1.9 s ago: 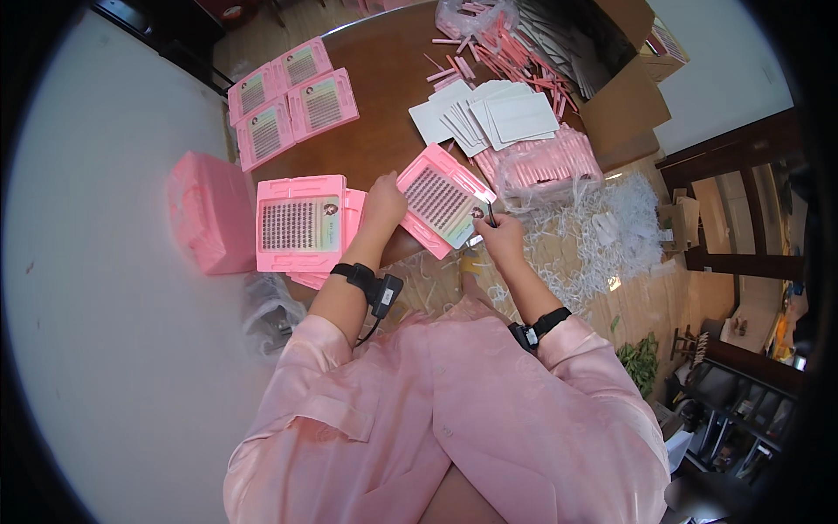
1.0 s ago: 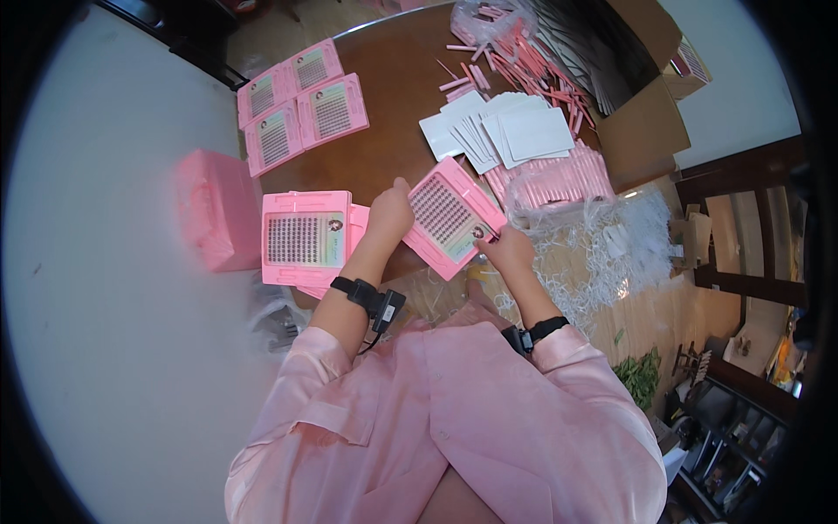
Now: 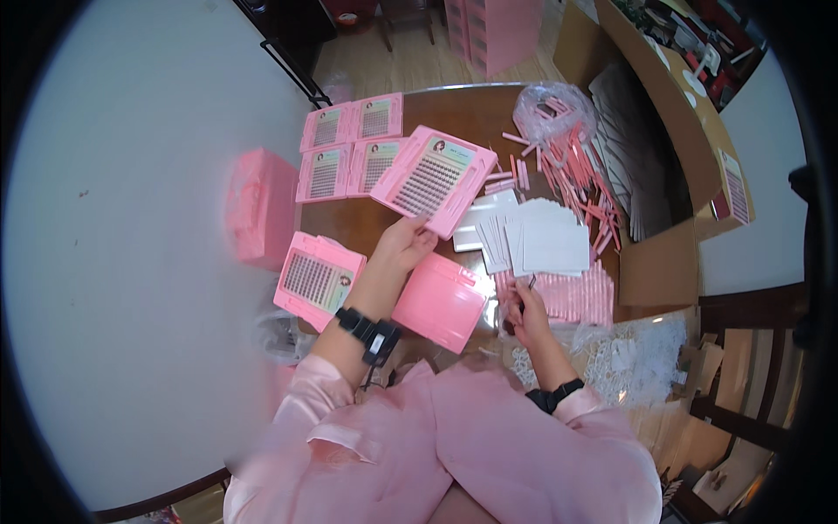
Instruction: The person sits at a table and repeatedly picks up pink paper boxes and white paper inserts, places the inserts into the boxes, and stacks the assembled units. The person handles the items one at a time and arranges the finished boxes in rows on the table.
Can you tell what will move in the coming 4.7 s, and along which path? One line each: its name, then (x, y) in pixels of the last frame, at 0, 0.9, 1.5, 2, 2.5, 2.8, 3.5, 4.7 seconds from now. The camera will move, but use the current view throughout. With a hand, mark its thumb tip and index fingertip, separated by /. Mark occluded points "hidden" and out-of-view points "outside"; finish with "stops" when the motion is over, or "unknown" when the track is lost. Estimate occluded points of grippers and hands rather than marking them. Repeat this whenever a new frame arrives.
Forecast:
pink tray with eyelash card: (433, 179) (435, 114) stops
pink tray with eyelash card: (318, 279) (318, 279) (326, 281) (344, 290) (336, 284) (322, 279) (445, 158) (445, 159)
dark metal tweezers: (526, 288) (535, 342) (463, 290) (389, 292) (385, 283) (393, 274) (488, 305) (585, 289)
left hand: (422, 212)/(428, 207) (444, 124)/(445, 128) (295, 268)/(288, 264) (307, 283)/(304, 281) (300, 281)/(299, 280) (285, 267)/(300, 269) (443, 171)/(454, 172) (526, 271)/(558, 222)
right hand: (521, 282)/(509, 286) (532, 335)/(524, 335) (458, 290)/(453, 295) (376, 299)/(386, 305) (373, 291)/(387, 294) (382, 275)/(384, 286) (481, 304)/(475, 306) (564, 297)/(589, 276)

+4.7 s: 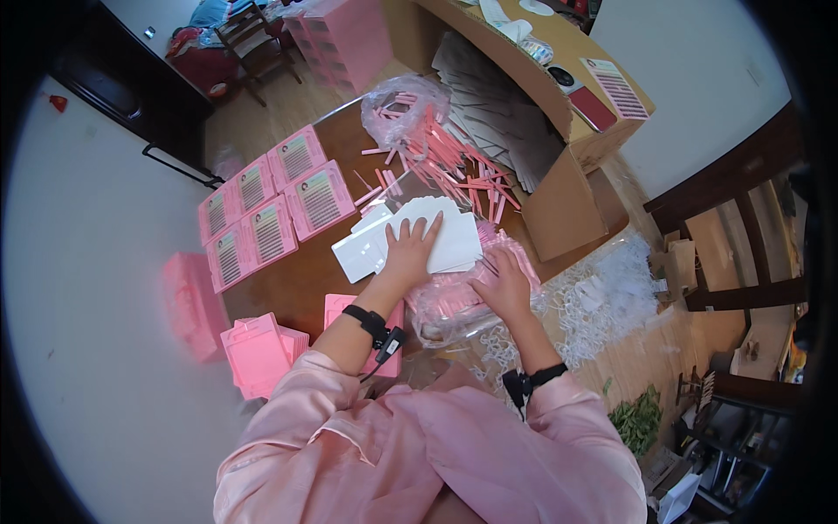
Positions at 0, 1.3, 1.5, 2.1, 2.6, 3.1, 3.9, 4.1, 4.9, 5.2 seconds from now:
white-backed eyelash card: (443, 242) (304, 373) (288, 396) (236, 465) (230, 493) (237, 487) (246, 469) (256, 480) (238, 398) (207, 434)
white-backed eyelash card: hidden (311, 349) (297, 366) (241, 428) (239, 452) (247, 447) (262, 432) (277, 440) (241, 367) (229, 396)
dark metal tweezers: (491, 266) (354, 292) (330, 332) (301, 386) (286, 417) (293, 412) (314, 416) (286, 418) (285, 402) (285, 395)
left hand: (428, 274)/(437, 215) (293, 335)/(314, 263) (276, 353)/(299, 287) (215, 421)/(239, 362) (214, 448)/(232, 395) (223, 442)/(243, 394) (242, 427)/(255, 378) (261, 437)/(278, 387) (212, 360)/(220, 344) (253, 404)/(206, 370)
right hand: (473, 283)/(490, 253) (357, 297)/(362, 291) (329, 338)/(335, 336) (298, 394)/(308, 385) (277, 420)/(287, 415) (284, 418)/(285, 403) (312, 425)/(320, 421) (283, 422)/(289, 423) (424, 429)/(436, 418) (273, 402)/(283, 399)

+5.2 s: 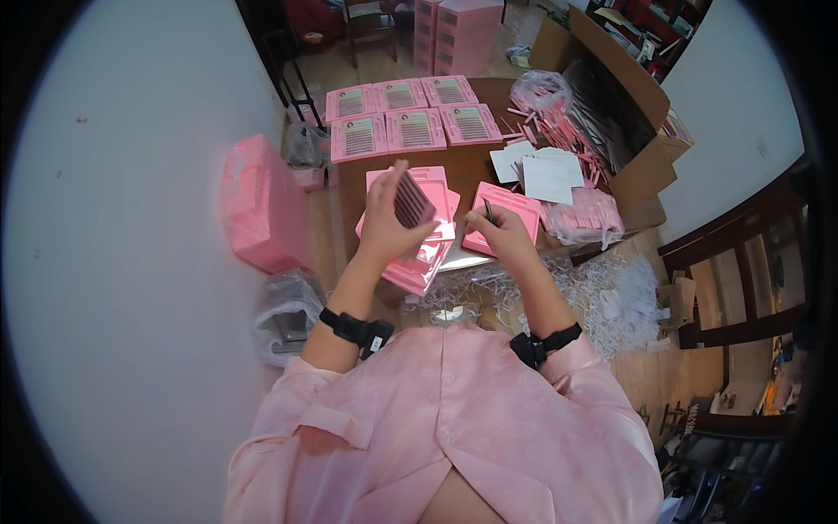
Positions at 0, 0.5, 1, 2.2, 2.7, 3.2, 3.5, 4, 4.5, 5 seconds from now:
white-backed eyelash card: (412, 200) (430, 230) (419, 205) (404, 200) stops
white-backed eyelash card: (403, 204) (402, 226) (362, 239) (438, 241) (449, 227) (462, 245) (440, 234) (472, 254) (438, 198) (505, 244)
dark metal tweezers: (488, 211) (462, 229) (469, 197) (440, 208) (469, 209) (499, 210) (491, 242) (471, 220) (512, 241) (543, 259)
left hand: (432, 221)/(398, 163) (416, 256)/(393, 190) (373, 228)/(356, 200) (412, 219)/(433, 188) (414, 197)/(445, 169) (424, 211)/(468, 181) (395, 203)/(426, 173) (453, 220)/(480, 201) (460, 207)/(420, 155) (514, 278)/(538, 213)
right hand: (469, 217)/(469, 225) (451, 240)/(452, 234) (457, 210)/(463, 210) (445, 210)/(445, 216) (527, 307)/(533, 305) (493, 210)/(496, 214) (499, 255)/(500, 257) (477, 227)/(478, 236) (543, 336)/(546, 334) (533, 257)/(528, 262)

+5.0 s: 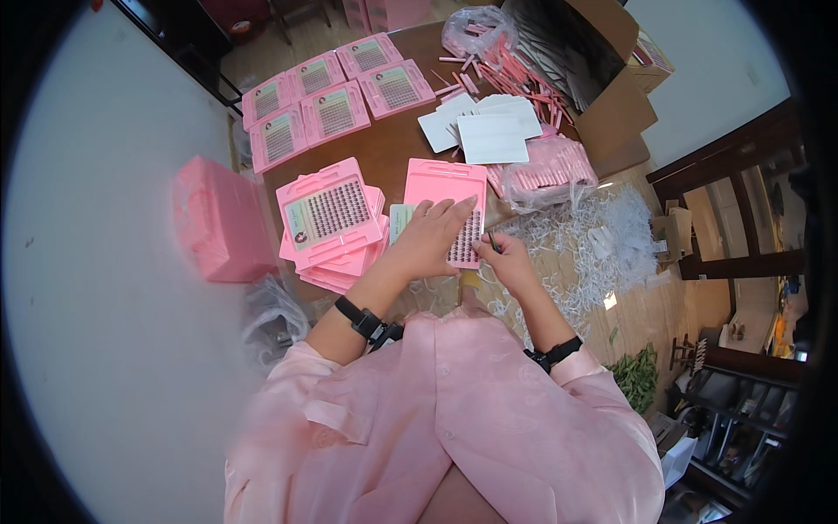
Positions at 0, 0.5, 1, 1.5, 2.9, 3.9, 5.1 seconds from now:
pink plastic tray: (327, 214) (327, 214) (327, 214) (327, 214) (327, 214) (345, 215) (345, 169)
pink plastic tray: (445, 194) (451, 200) (446, 203) (441, 196) (464, 168) (252, 207) (286, 200)
white-backed eyelash card: (327, 215) (327, 215) (327, 215) (327, 215) (327, 215) (337, 215) (342, 169)
white-backed eyelash card: (441, 236) (454, 201) (446, 203) (442, 196) (466, 170) (253, 206) (286, 200)
dark metal tweezers: (492, 242) (495, 202) (474, 210) (489, 214) (498, 148) (376, 150) (394, 148)
left hand: (456, 275)/(472, 197) (409, 201)/(393, 195) (406, 204)/(399, 196) (407, 198)/(400, 190) (436, 182)/(440, 177) (237, 225)/(241, 218) (291, 248)/(286, 254)
right hand: (478, 244)/(475, 248) (485, 205)/(490, 209) (476, 214)/(479, 216) (481, 219)/(489, 218) (483, 159)/(489, 115) (359, 157)/(374, 160) (384, 158)/(396, 146)

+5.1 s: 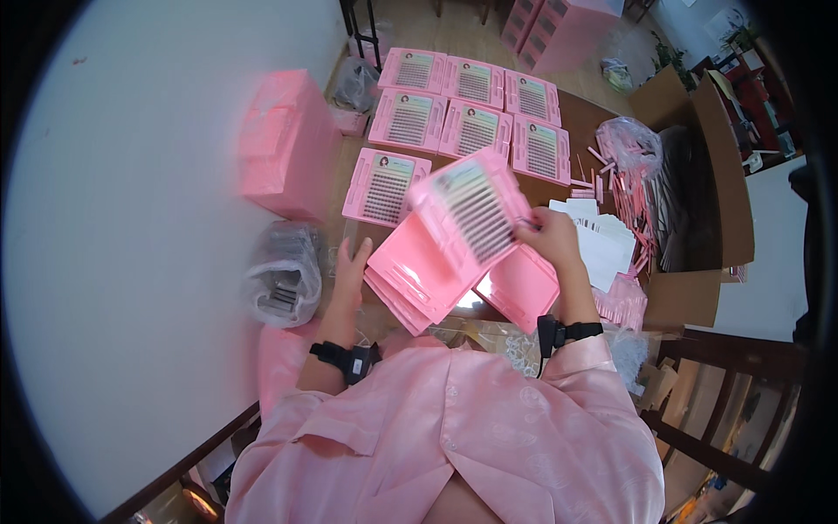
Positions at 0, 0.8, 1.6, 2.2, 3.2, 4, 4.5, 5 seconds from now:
pink plastic tray: (473, 211) (463, 197) stops
stack of pink trays: (419, 275) (417, 272) (422, 275) (405, 278) (514, 280) (547, 291) stops
small stack of pink trays: (521, 287) (521, 287) (517, 287) (514, 322) stops
white-backed eyelash card: (473, 211) (463, 197) stops
white-backed eyelash card: (597, 257) (597, 257) (597, 257) (597, 257) (587, 255) (621, 250) (607, 277) (528, 329)
white-backed eyelash card: hidden hidden hidden hidden hidden (603, 249) (592, 276) (507, 322)
dark metal tweezers: (528, 224) (482, 217) (546, 304) hidden (614, 266) (626, 282) (602, 293) (522, 307)
left hand: (371, 242)/(354, 237) (401, 289)/(382, 270) (387, 256)/(354, 242) (364, 272)/(375, 267) (489, 253)/(454, 243) (627, 261)/(607, 193) (608, 261)/(613, 200) (523, 293)/(555, 251)
right hand: (515, 229)/(527, 221) (475, 222)/(493, 224) (537, 300)/(551, 306) (449, 249)/(432, 271) (606, 266)/(611, 269) (614, 276)/(609, 281) (604, 282)/(598, 287) (535, 320)/(533, 321)

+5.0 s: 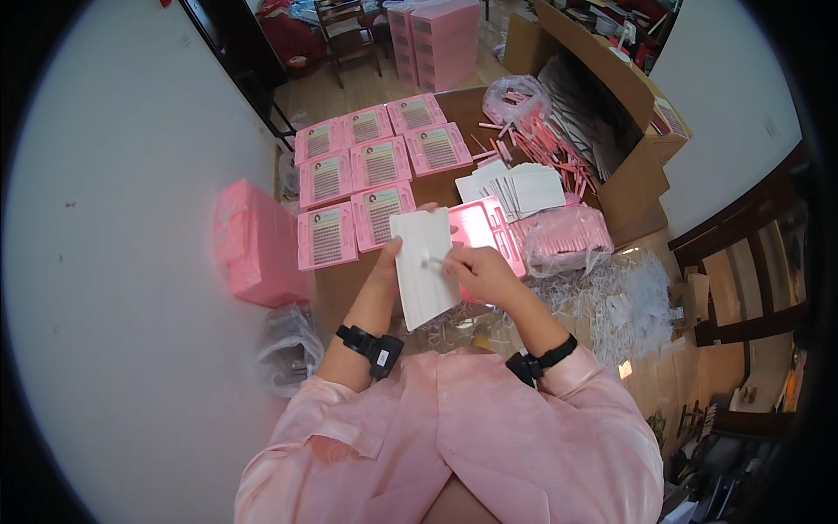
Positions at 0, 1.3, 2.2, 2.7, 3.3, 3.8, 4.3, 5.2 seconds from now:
white-backed eyelash card: (426, 267) (353, 353) (324, 330) (342, 325) (395, 355) (410, 307) (429, 244) (461, 248)
white-backed eyelash card: (412, 272) (342, 365) (315, 340) (333, 334) (394, 363) (400, 338) (386, 280) (461, 322)
dark metal tweezers: (439, 263) (423, 300) (489, 359) (431, 344) (447, 322) (468, 301) (483, 221) (437, 205)
left hand: (394, 236)/(432, 202) (293, 331)/(362, 280) (268, 306)/(320, 271) (298, 305)/(345, 276) (408, 376)/(417, 325) (418, 349)/(407, 322) (414, 280)/(357, 264) (419, 318)/(433, 295)
right hand: (455, 268)/(459, 273) (413, 304)/(424, 299) (472, 370)/(486, 354) (429, 359)/(436, 350) (423, 328)/(420, 331) (445, 307)/(443, 306) (461, 230)/(461, 234) (441, 210)/(438, 205)

